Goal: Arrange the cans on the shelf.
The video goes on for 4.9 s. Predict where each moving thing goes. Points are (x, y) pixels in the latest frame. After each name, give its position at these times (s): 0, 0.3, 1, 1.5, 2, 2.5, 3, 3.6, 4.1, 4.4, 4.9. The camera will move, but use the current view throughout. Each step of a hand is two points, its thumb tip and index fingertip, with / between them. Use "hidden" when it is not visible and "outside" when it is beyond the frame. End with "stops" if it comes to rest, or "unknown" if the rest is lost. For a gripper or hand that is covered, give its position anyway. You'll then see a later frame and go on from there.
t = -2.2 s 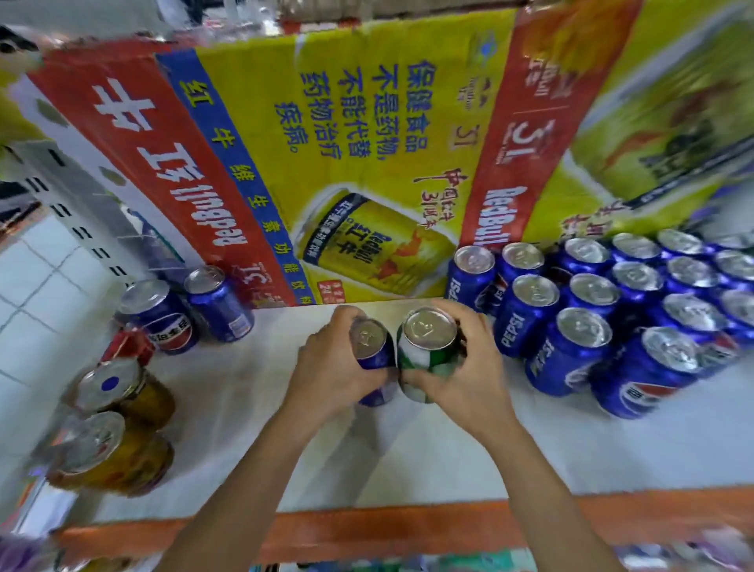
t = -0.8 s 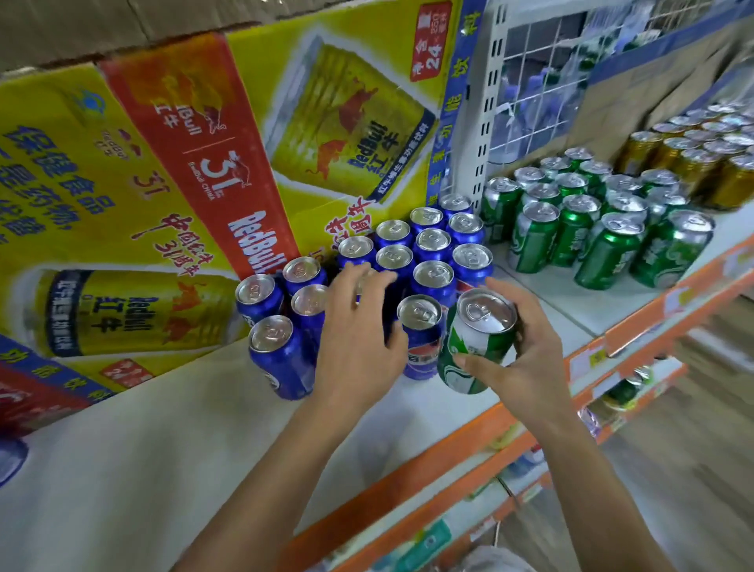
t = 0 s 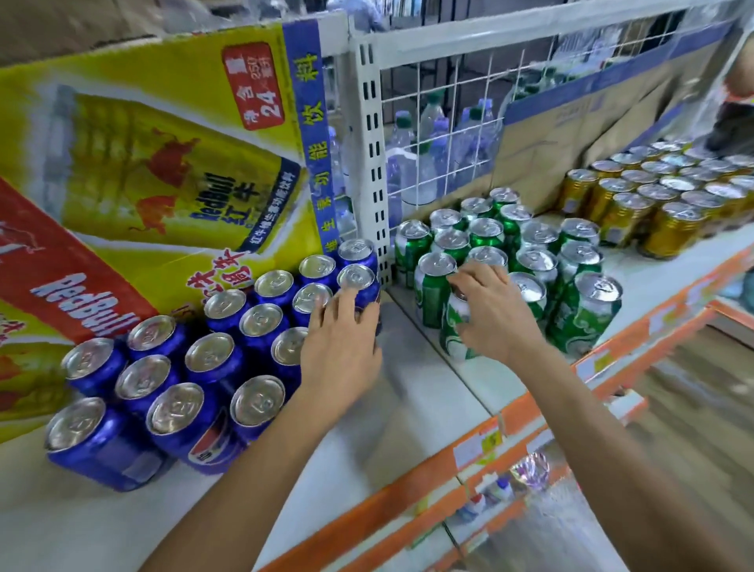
green soda can: (461, 324) (436, 294) hidden hidden hidden hidden hidden hidden (602, 292) stops
slim blue Pepsi can: outside outside outside outside outside outside (43, 427) (46, 415) stops
gold Red Bull can with blue dot: outside outside outside outside outside outside outside outside (125, 512) (442, 496) (730, 355)
gold Red Bull can: outside outside outside outside outside outside outside outside (143, 399) (508, 358) outside
left hand: (378, 346)/(370, 309) (377, 345)/(370, 303) outside outside outside outside outside outside (73, 441)/(76, 446) (477, 569)/(476, 488) outside/(737, 325)
right hand: (465, 323)/(453, 273) (437, 335)/(432, 293) outside outside outside outside (9, 436)/outside outside (152, 414)/(227, 367) (491, 367)/(542, 330) outside

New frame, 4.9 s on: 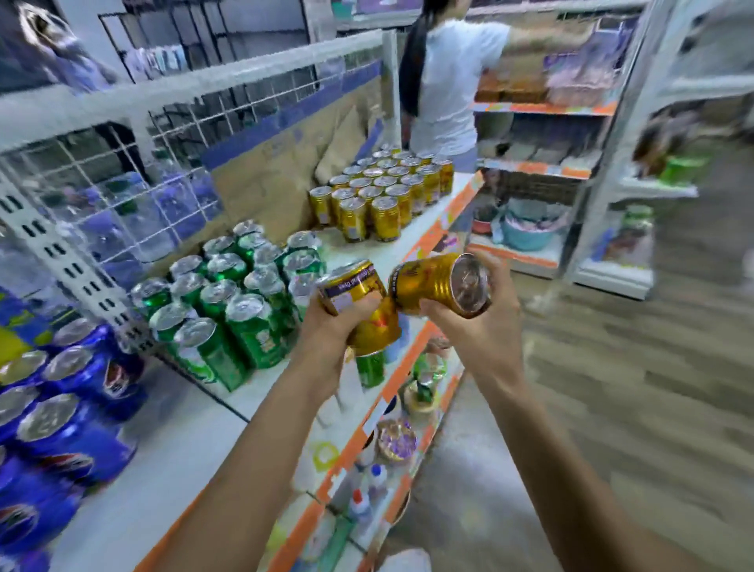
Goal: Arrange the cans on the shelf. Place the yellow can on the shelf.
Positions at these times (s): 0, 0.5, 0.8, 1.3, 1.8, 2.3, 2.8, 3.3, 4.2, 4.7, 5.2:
gold Red Bull can with blue dot: (359, 307) (408, 215) (373, 170) (330, 175) (339, 192) (340, 197) hidden hidden hidden hidden hidden
gold Red Bull can: (439, 284) (458, 213) (420, 172) (351, 137) (313, 169) hidden hidden hidden hidden hidden hidden
left hand: (383, 299)/(366, 283) (433, 220)/(401, 204) (391, 187)/(361, 167) (336, 187)/(310, 183) (340, 217)/(327, 206) (336, 212)/(307, 210) (309, 181)/(293, 169) (253, 398)/(212, 396) unknown
right hand: (423, 302)/(459, 252) (446, 224)/(460, 186) (413, 181)/(422, 151) (350, 153)/(345, 125) (314, 187)/(290, 167) (302, 202)/(300, 197) (315, 180)/(307, 176) (262, 364)/(231, 353) outside unknown

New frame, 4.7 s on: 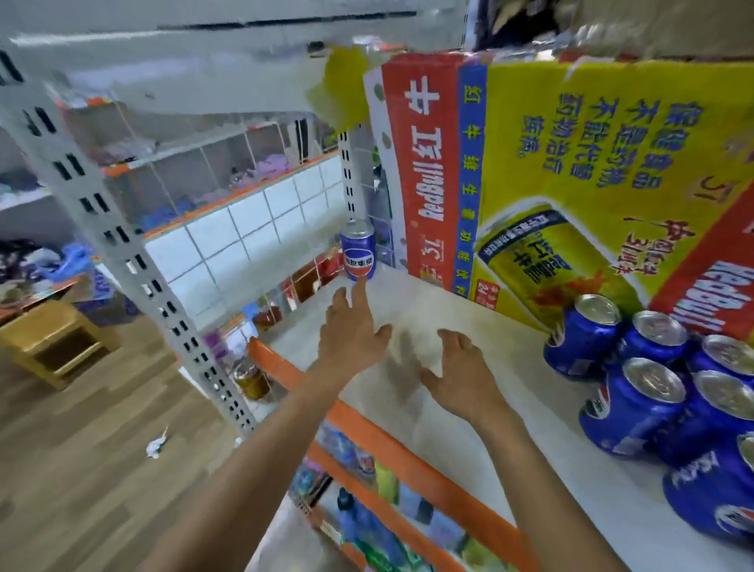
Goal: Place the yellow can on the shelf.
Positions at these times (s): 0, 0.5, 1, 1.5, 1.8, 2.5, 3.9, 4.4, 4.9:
wide blue Pepsi can: (358, 250) (360, 241) (452, 286) (548, 345) (569, 338) (729, 469) hidden hidden hidden
left hand: (389, 323)/(358, 274) (377, 261)/(350, 233) (458, 283)/(460, 283) (541, 381)/(557, 357) (563, 385)/(552, 343) unknown
right hand: (417, 365)/(440, 327) (403, 329)/(429, 304) (433, 319)/(484, 281) (532, 351)/(579, 318) (543, 383)/(561, 358) outside unknown

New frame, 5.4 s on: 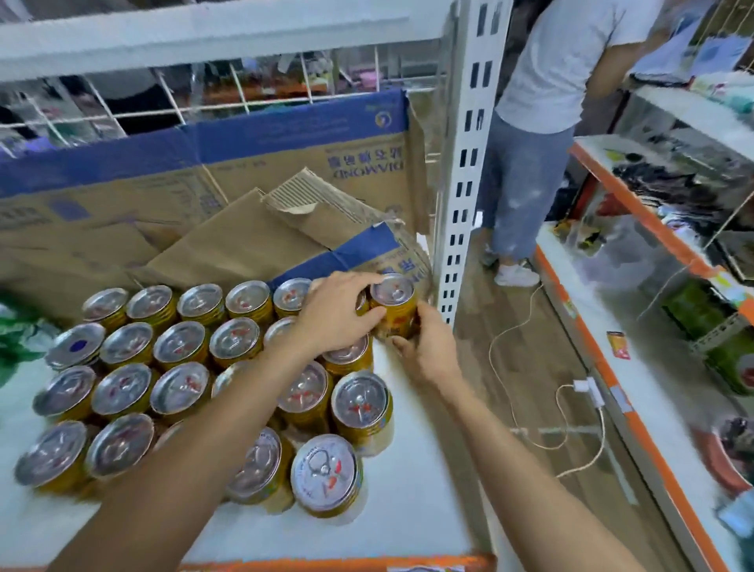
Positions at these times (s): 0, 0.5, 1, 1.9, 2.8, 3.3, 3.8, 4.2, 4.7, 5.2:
gold Red Bull can: (359, 304) (359, 304) (359, 300) (357, 299) (376, 314) (404, 335) (400, 349) (398, 350) (396, 347) (384, 351)
gold Red Bull can: (349, 356) (349, 356) (349, 356) (349, 356) (349, 356) (349, 356) (351, 351) (352, 346) (354, 340) (342, 334)
left hand: (389, 309)/(382, 277) (386, 310)/(376, 299) (369, 303)/(373, 281) (366, 305)/(365, 268) (360, 255)/(379, 248) (377, 270)/(383, 261) (405, 348)/(415, 327) (402, 344)/(407, 336) (377, 356)/(371, 330) (363, 313)/(347, 295)
right hand: (392, 338)/(407, 304) (384, 338)/(405, 300) (391, 345)/(401, 298) (394, 347)/(412, 297) (364, 367)/(371, 302) (389, 378)/(413, 328) (399, 387)/(411, 331) (398, 386)/(405, 332) (400, 385)/(407, 330) (385, 391)/(395, 334)

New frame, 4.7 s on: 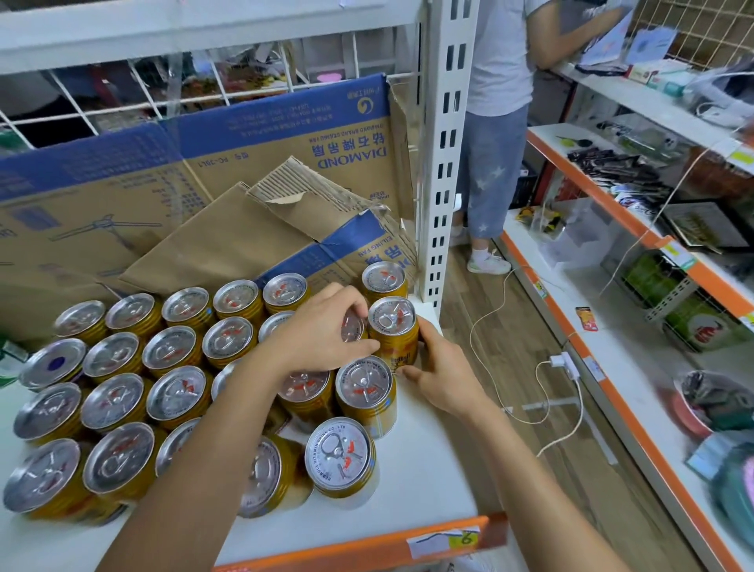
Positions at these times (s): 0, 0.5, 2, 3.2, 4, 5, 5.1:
gold Red Bull can: (351, 327) (338, 322) hidden (325, 329) stops
gold Red Bull can: (366, 394) (366, 394) (366, 394) (398, 385) (396, 379) (397, 373) (397, 373)
gold Red Bull can: (342, 459) (342, 459) (342, 459) (342, 459) (342, 459) (407, 444) (409, 443)
left hand: (375, 339)/(367, 315) (357, 300)/(338, 285) (383, 304)/(384, 292) (401, 401)/(397, 343) (385, 389)/(388, 360) (419, 478)/(416, 396) (415, 474)/(415, 396)
right hand: (398, 368)/(401, 314) (384, 375)/(389, 318) (411, 397)/(394, 356) (399, 434)/(399, 367) (391, 426)/(399, 355) (431, 415)/(416, 358) (436, 408)/(417, 352)

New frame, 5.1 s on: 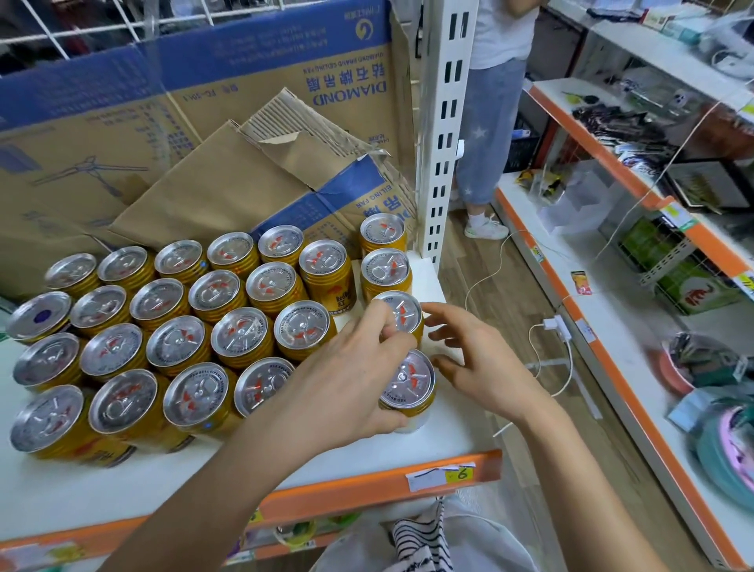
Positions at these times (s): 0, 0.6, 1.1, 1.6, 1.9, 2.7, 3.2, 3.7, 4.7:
gold Red Bull can: (328, 274) (331, 274) (338, 264) (337, 254) (337, 251) (328, 241) stops
gold Red Bull can: (304, 329) (304, 329) (304, 329) (304, 329) (304, 329) (307, 340) (337, 303) (334, 289) (326, 292)
left hand: (414, 414)/(414, 342) (330, 286)/(337, 232) (330, 281)/(352, 222) (319, 257)/(330, 229) (335, 264)/(329, 232) (317, 362)/(339, 304) (367, 294)/(329, 261) (330, 306)/(343, 259) (323, 323)/(326, 285)
right hand: (434, 356)/(417, 302) (381, 226)/(361, 213) (371, 234)/(360, 234) (373, 234)/(359, 232) (374, 232)/(361, 231) (360, 265)/(356, 254) (361, 278)/(360, 265) (362, 279)/(360, 266) (365, 283)/(355, 247)

